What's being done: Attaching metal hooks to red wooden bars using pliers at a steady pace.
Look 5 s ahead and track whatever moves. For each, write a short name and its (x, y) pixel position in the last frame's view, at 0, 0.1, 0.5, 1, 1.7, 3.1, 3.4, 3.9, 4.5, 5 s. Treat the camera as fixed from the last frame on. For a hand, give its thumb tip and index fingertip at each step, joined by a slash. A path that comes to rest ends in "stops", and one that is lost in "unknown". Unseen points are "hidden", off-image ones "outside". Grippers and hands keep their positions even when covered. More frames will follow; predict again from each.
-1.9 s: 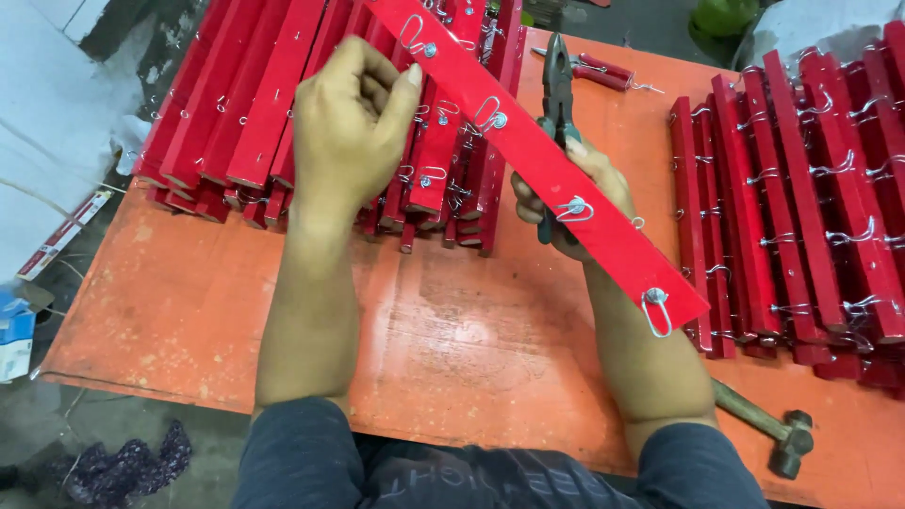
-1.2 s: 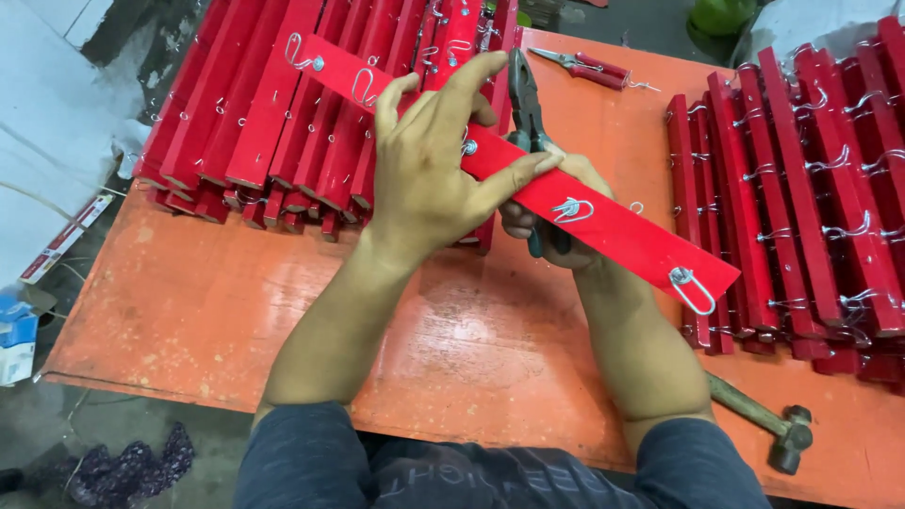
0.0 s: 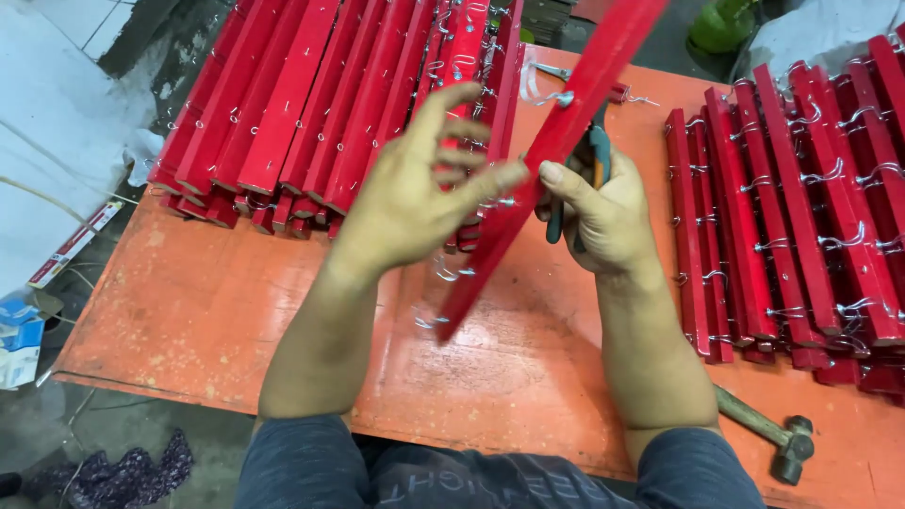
pliers with teal handles: (591, 148) (576, 144) (527, 144) (508, 143) (459, 128) (524, 150) (512, 165) (465, 213) (486, 131) (456, 142)
red wooden bar with hooks: (552, 148) (534, 159) (493, 156) (471, 161) (424, 172) (430, 168) (425, 172) (425, 180) (439, 184) (438, 198)
left hand: (513, 171)/(481, 91) (472, 120)/(469, 80) (446, 100)/(464, 130) (457, 158)/(485, 97) (436, 130)/(427, 89) (457, 158)/(443, 109) (448, 151)/(433, 108) (449, 145)/(434, 103) (459, 133)/(452, 107) (371, 63)/(362, 39)
right hand: (543, 169)/(549, 159) (528, 179)/(540, 170) (485, 200)/(501, 184) (464, 209)/(489, 180) (420, 182)/(430, 149) (524, 159)/(548, 180) (502, 147)/(532, 188) (472, 185)/(473, 244) (459, 168)/(459, 140) (424, 203)/(443, 172)

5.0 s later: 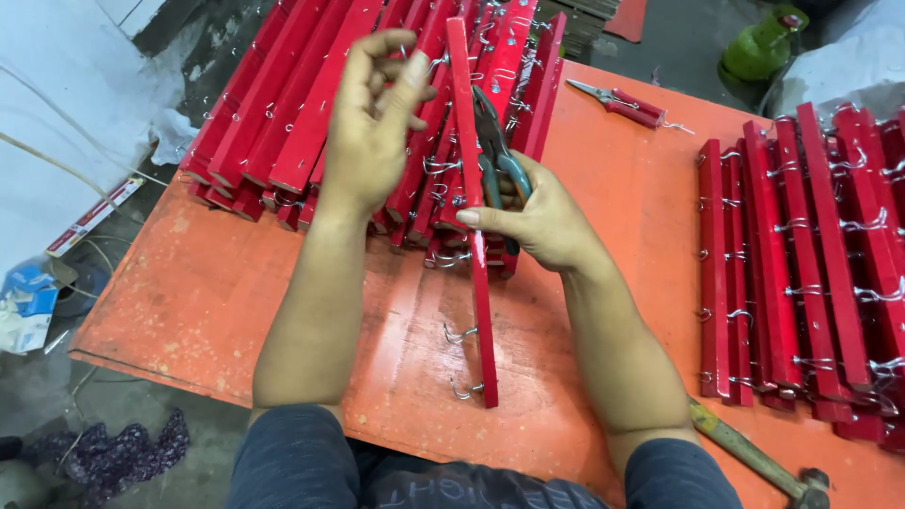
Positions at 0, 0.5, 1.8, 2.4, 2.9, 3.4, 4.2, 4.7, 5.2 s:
pliers with teal handles: (498, 158) (489, 162) (494, 167) (481, 172) (538, 150) (523, 120) (522, 127) (476, 198) (485, 235)
red wooden bar with hooks: (474, 212) (462, 210) (469, 212) (459, 223) (456, 238) (460, 250) (461, 254) (448, 266) (438, 268)
left hand: (425, 74)/(416, 49) (376, 55)/(401, 67) (360, 71)/(381, 28) (394, 58)/(438, 41) (435, 112)/(438, 66) (447, 120)/(436, 73) (445, 124)/(437, 81) (450, 126)/(446, 90) (437, 89)/(444, 77)
right hand: (459, 216)/(480, 187) (450, 224)/(466, 194) (460, 234)/(468, 203) (447, 240)/(467, 214) (545, 156)/(538, 174) (524, 126)/(546, 160) (499, 110)/(549, 148) (481, 156)/(485, 227) (470, 274)/(460, 250)

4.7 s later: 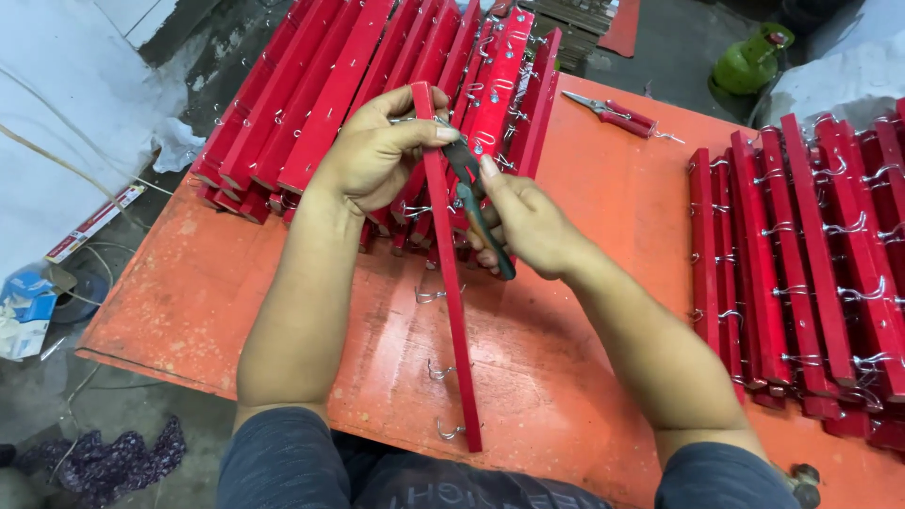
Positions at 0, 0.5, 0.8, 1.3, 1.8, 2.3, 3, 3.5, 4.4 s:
pliers with teal handles: (475, 201) (483, 236) (491, 233) (533, 193) (489, 168) (404, 126) (278, 112) (279, 119) (375, 145)
red wooden bar with hooks: (448, 266) (439, 266) (444, 224) (439, 219) (491, 181) (322, 90) (237, 66) (249, 61) (279, 75)
left hand: (451, 133)/(447, 100) (440, 99)/(446, 87) (372, 63)/(387, 38) (366, 221)/(358, 198) (385, 262)/(368, 247) (289, 156)/(256, 169) (223, 116)/(210, 129) (240, 114)/(224, 118) (259, 100)/(248, 107)
right hand: (480, 161)/(484, 228) (470, 272)/(460, 251) (476, 292)/(509, 266) (530, 230)/(549, 215) (507, 187)/(500, 162) (384, 161)/(386, 142) (260, 130)/(258, 124) (260, 132)/(256, 128) (354, 170)/(352, 163)

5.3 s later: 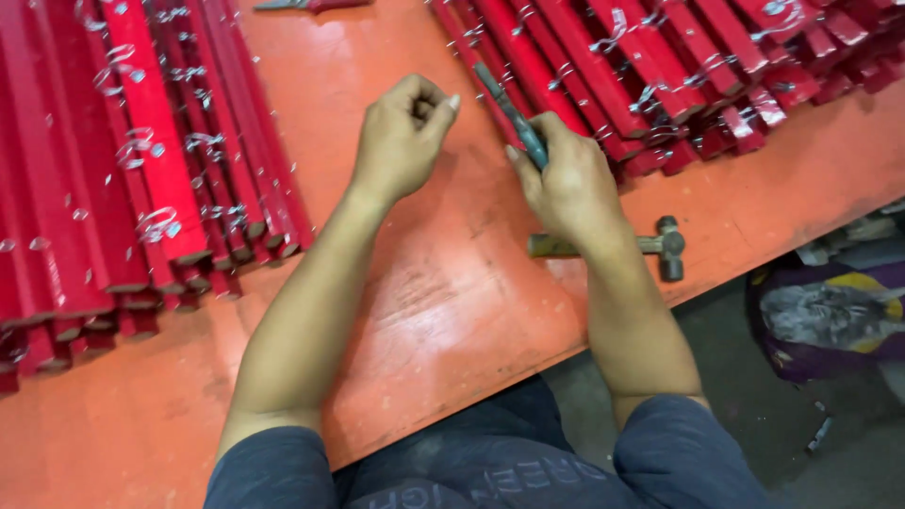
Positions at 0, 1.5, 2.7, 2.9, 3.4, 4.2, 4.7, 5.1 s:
pliers with teal handles: (518, 122) (671, 47) (701, 67) (689, 34) (382, 54) (175, 157) (154, 157) (152, 167)
red wooden bar with hooks: hidden (562, 9) (532, 27) (490, 50) (349, 157) (212, 265) (194, 273) (203, 291)
left hand: (454, 98)/(442, 111) outside (520, 0)/outside (481, 36)/(465, 23) (343, 206)/(333, 182) (27, 254)/outside outside (14, 183)/outside
right hand: (511, 150)/(527, 138) (667, 77)/(678, 65) (678, 84)/(704, 78) (642, 69)/(636, 71) (346, 59)/(363, 80) (138, 195)/(138, 177) (132, 211)/(126, 186) (143, 225)/(143, 202)

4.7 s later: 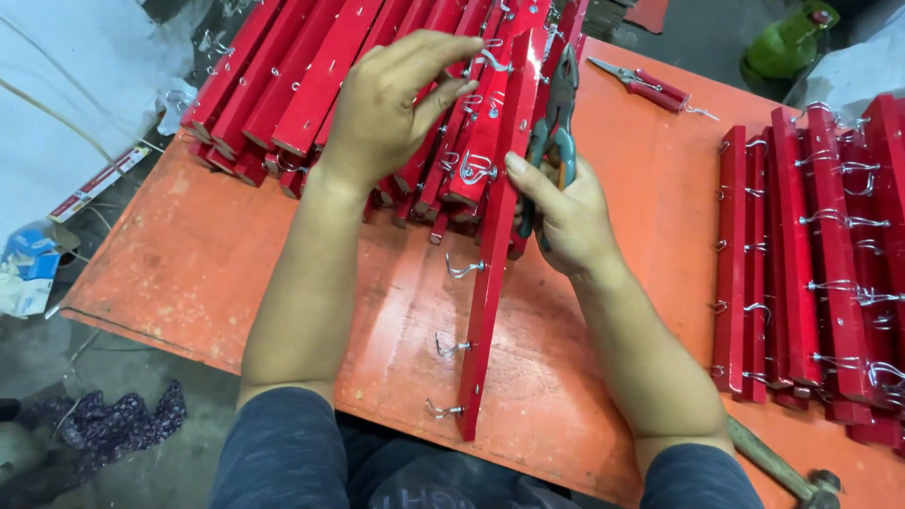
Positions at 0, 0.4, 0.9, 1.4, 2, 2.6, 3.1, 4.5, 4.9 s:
pliers with teal handles: (554, 136) (543, 139) (510, 165) (496, 173) (480, 191) (496, 146) (494, 163) (536, 185) (536, 187)
red wooden bar with hooks: (501, 226) (494, 242) (470, 261) (460, 256) (437, 267) (423, 275) (421, 271) (461, 275) (462, 275)
left hand: (475, 80)/(481, 42) (476, 92)/(480, 57) (412, 15)/(484, 67) (371, 5)/(466, 64) (365, 5)/(441, 78) (372, 34)/(439, 89) (387, 28)/(436, 89) (473, 88)/(480, 109) (473, 91)/(481, 113)
right hand: (511, 159)/(506, 136) (503, 170)/(503, 153) (471, 206)/(499, 206) (466, 218)/(479, 202) (464, 236)/(465, 228) (491, 163)/(484, 188) (493, 179)/(487, 210) (558, 187)/(535, 211) (561, 189)/(537, 209)

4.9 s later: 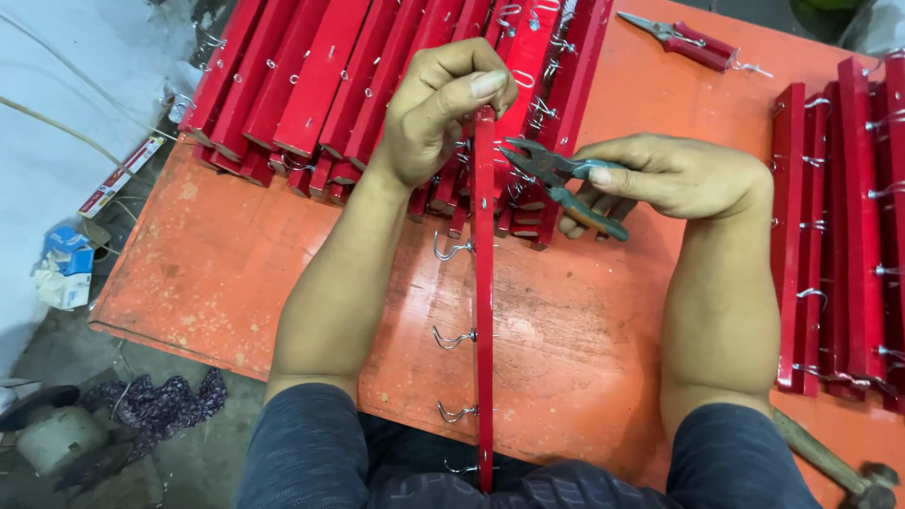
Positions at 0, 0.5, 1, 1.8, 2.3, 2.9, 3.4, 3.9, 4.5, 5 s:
pliers with teal handles: (563, 178) (568, 169) (568, 164) (507, 216) (516, 199) (550, 130) (543, 107) (541, 108) (526, 123) (549, 162)
red wooden bar with hooks: (485, 290) (483, 295) (476, 291) (472, 300) (475, 294) (504, 207) (494, 192) (494, 198) (487, 208) (437, 209)
left hand: (491, 82)/(500, 104) (493, 84)/(501, 107) (476, 75)/(486, 98) (466, 63)/(471, 93) (397, 2)/(468, 61) (441, 74)/(420, 29) (452, 140)/(447, 114) (370, 52)/(469, 42) (462, 35)/(492, 62) (421, 33)/(439, 85)
right hand: (592, 180)/(564, 201) (593, 166)/(570, 192) (578, 146)/(593, 206) (530, 186)/(513, 265) (522, 202)/(493, 211) (503, 179)/(517, 155) (491, 163)/(516, 131) (493, 171)/(515, 133) (481, 182)/(499, 137) (556, 167)/(549, 190)

